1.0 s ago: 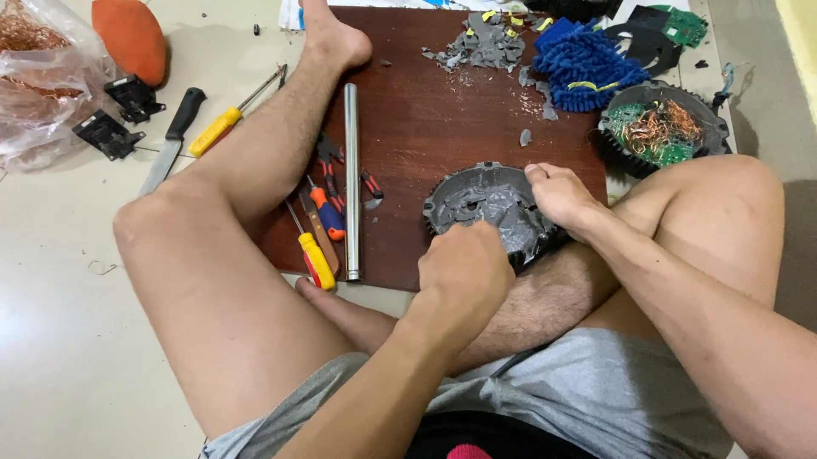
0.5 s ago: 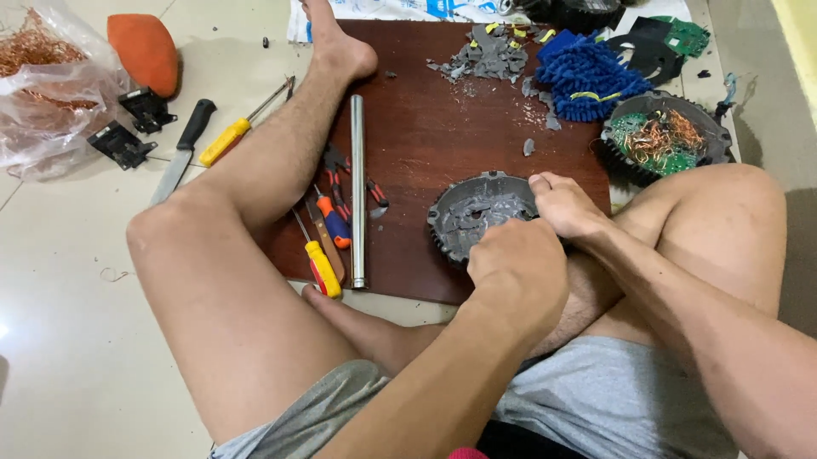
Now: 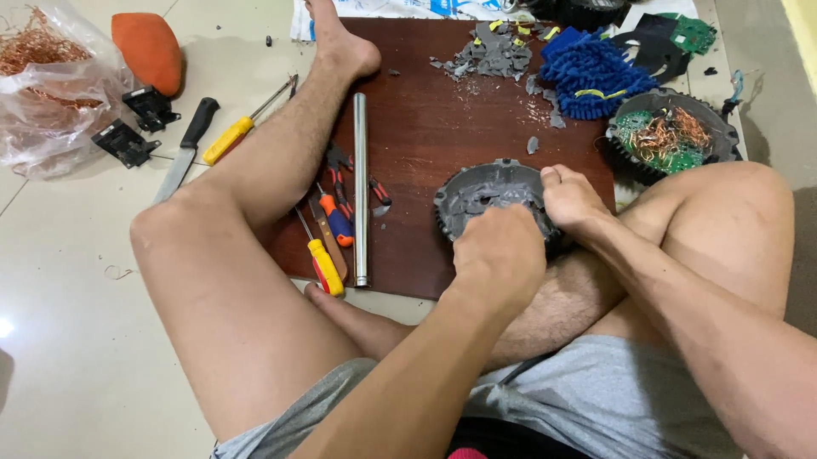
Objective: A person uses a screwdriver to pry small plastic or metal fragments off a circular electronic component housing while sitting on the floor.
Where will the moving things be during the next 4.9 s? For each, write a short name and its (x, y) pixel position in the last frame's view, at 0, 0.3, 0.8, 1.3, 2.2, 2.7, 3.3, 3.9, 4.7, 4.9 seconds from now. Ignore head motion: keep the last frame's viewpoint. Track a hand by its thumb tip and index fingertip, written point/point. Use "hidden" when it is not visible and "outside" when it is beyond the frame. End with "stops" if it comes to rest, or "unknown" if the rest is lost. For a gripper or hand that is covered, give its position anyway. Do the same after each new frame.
round black housing with gray filling: (498, 208) (496, 208) (494, 208) (495, 210) (496, 206) (505, 214) (511, 210) (513, 203) (516, 186) (514, 190)
thin metal prying screwdriver: hidden hidden hidden hidden hidden (520, 259) (533, 245) (548, 237) (559, 233) (541, 244)
left hand: (520, 252)/(515, 242) (509, 226)/(504, 226) (509, 243)/(503, 240) (510, 241)/(505, 234) (512, 246)/(513, 226) (510, 279)/(521, 270) (539, 270)/(541, 267) (581, 260)/(559, 267) (564, 240)/(569, 244) (541, 262)/(538, 252)
right hand: (548, 168)/(545, 175) (551, 166)/(548, 176) (550, 167)/(547, 174) (548, 170)/(544, 181) (562, 160)/(545, 180) (541, 162)/(524, 183) (544, 162)/(529, 182) (552, 160)/(531, 180) (573, 162)/(543, 176) (569, 168)/(540, 176)

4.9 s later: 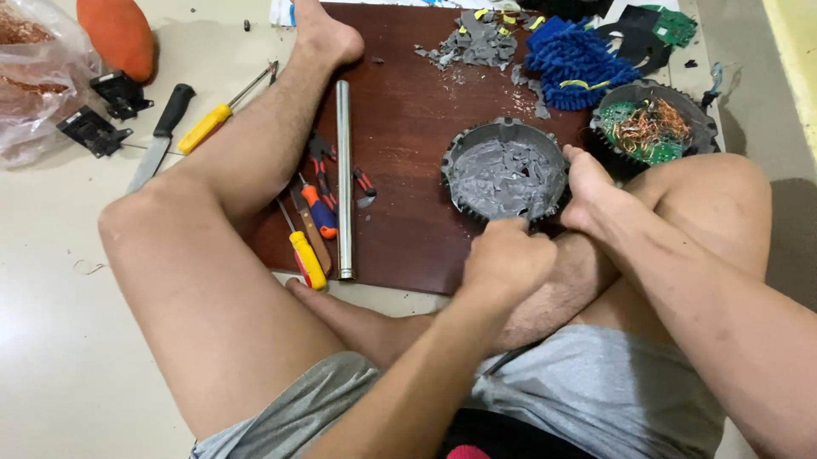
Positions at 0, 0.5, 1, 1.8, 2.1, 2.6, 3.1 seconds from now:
round black housing with gray filling: (507, 172) (511, 188) (528, 182) (510, 195) (502, 198) (491, 210) (483, 210)
thin metal prying screwdriver: (536, 222) (550, 219) (566, 216) hidden hidden hidden hidden
left hand: (536, 240)/(532, 231) (529, 259)/(520, 250) (570, 245)/(568, 248) (549, 276)/(549, 270) (528, 293)/(529, 278) (483, 277)/(484, 273) (507, 294)/(492, 282)
right hand: (563, 148)/(533, 157) (576, 158)/(561, 173) (586, 152)/(568, 167) (568, 166)/(542, 184) (566, 161)/(554, 179) (546, 167)/(546, 176) (530, 166)/(529, 174)

